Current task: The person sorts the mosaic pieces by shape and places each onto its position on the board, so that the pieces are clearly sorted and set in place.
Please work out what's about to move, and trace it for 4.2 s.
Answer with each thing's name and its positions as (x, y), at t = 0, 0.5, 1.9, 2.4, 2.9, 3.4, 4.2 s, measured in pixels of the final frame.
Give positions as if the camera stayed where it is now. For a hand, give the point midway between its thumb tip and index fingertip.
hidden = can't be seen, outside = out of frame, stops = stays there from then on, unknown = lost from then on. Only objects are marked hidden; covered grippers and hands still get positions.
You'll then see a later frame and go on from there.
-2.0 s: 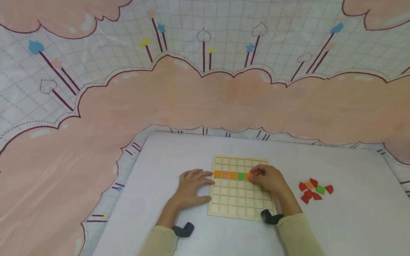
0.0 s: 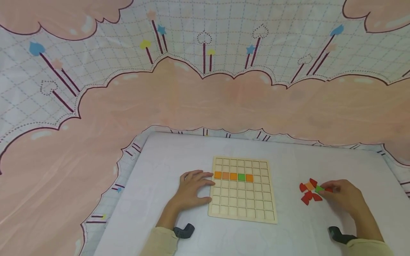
green square tile: (320, 189) (317, 189) (269, 177) (260, 175) (258, 177) stops
right hand: (315, 188) (313, 188) (267, 174) (257, 173) (255, 175) stops

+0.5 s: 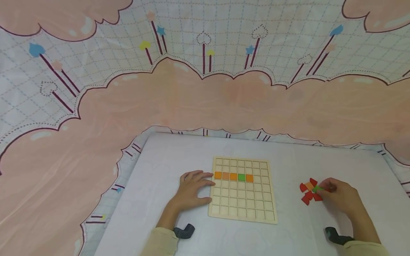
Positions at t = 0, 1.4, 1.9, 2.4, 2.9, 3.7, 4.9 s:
green square tile: (317, 189) (269, 177) (260, 175) (258, 177) stops
right hand: (313, 188) (267, 175) (258, 173) (255, 175) (254, 176) (254, 176) (268, 172)

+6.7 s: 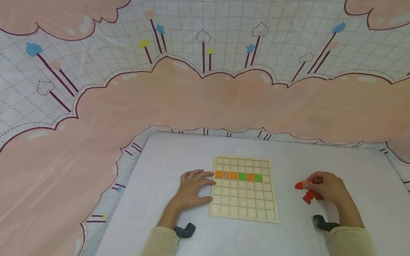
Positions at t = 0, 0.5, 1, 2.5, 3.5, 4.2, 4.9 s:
light orange square tile: (306, 183) (301, 179) (282, 177) (267, 178) stops
right hand: (301, 183) (297, 180) (277, 175) (263, 176) (262, 178) (272, 173) (292, 182)

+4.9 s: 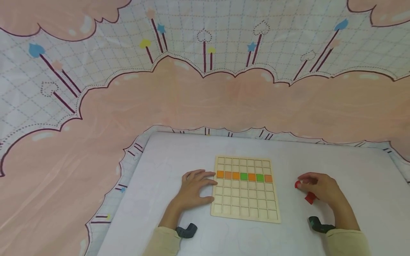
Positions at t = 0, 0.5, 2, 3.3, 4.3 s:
red quarter-circle tile: (298, 184) (296, 184) (256, 179) (221, 181) (219, 183)
right hand: (294, 182) (293, 184) (254, 176) (219, 178) (218, 180)

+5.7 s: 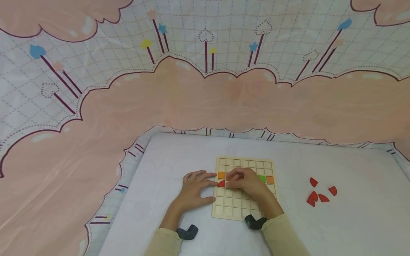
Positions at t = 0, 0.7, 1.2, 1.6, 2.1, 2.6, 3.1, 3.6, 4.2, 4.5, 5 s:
red quarter-circle tile: (333, 191) (333, 191) (334, 190) (334, 189) (334, 189) (334, 188) (332, 187) (314, 181) (272, 178) (258, 177) (238, 177)
right hand: (223, 181) (270, 174) (307, 179) (326, 183) (326, 187) (326, 187) (325, 185) (306, 182) (267, 174) (252, 174) (234, 176)

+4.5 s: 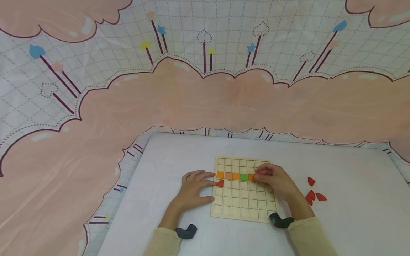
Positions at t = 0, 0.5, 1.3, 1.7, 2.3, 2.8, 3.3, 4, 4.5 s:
red quarter-circle tile: (256, 176) (236, 177) (229, 180) (228, 182) stops
right hand: (250, 174) (232, 176) (224, 178) (225, 180) (224, 182) (226, 182) (226, 183) (240, 182) (275, 178)

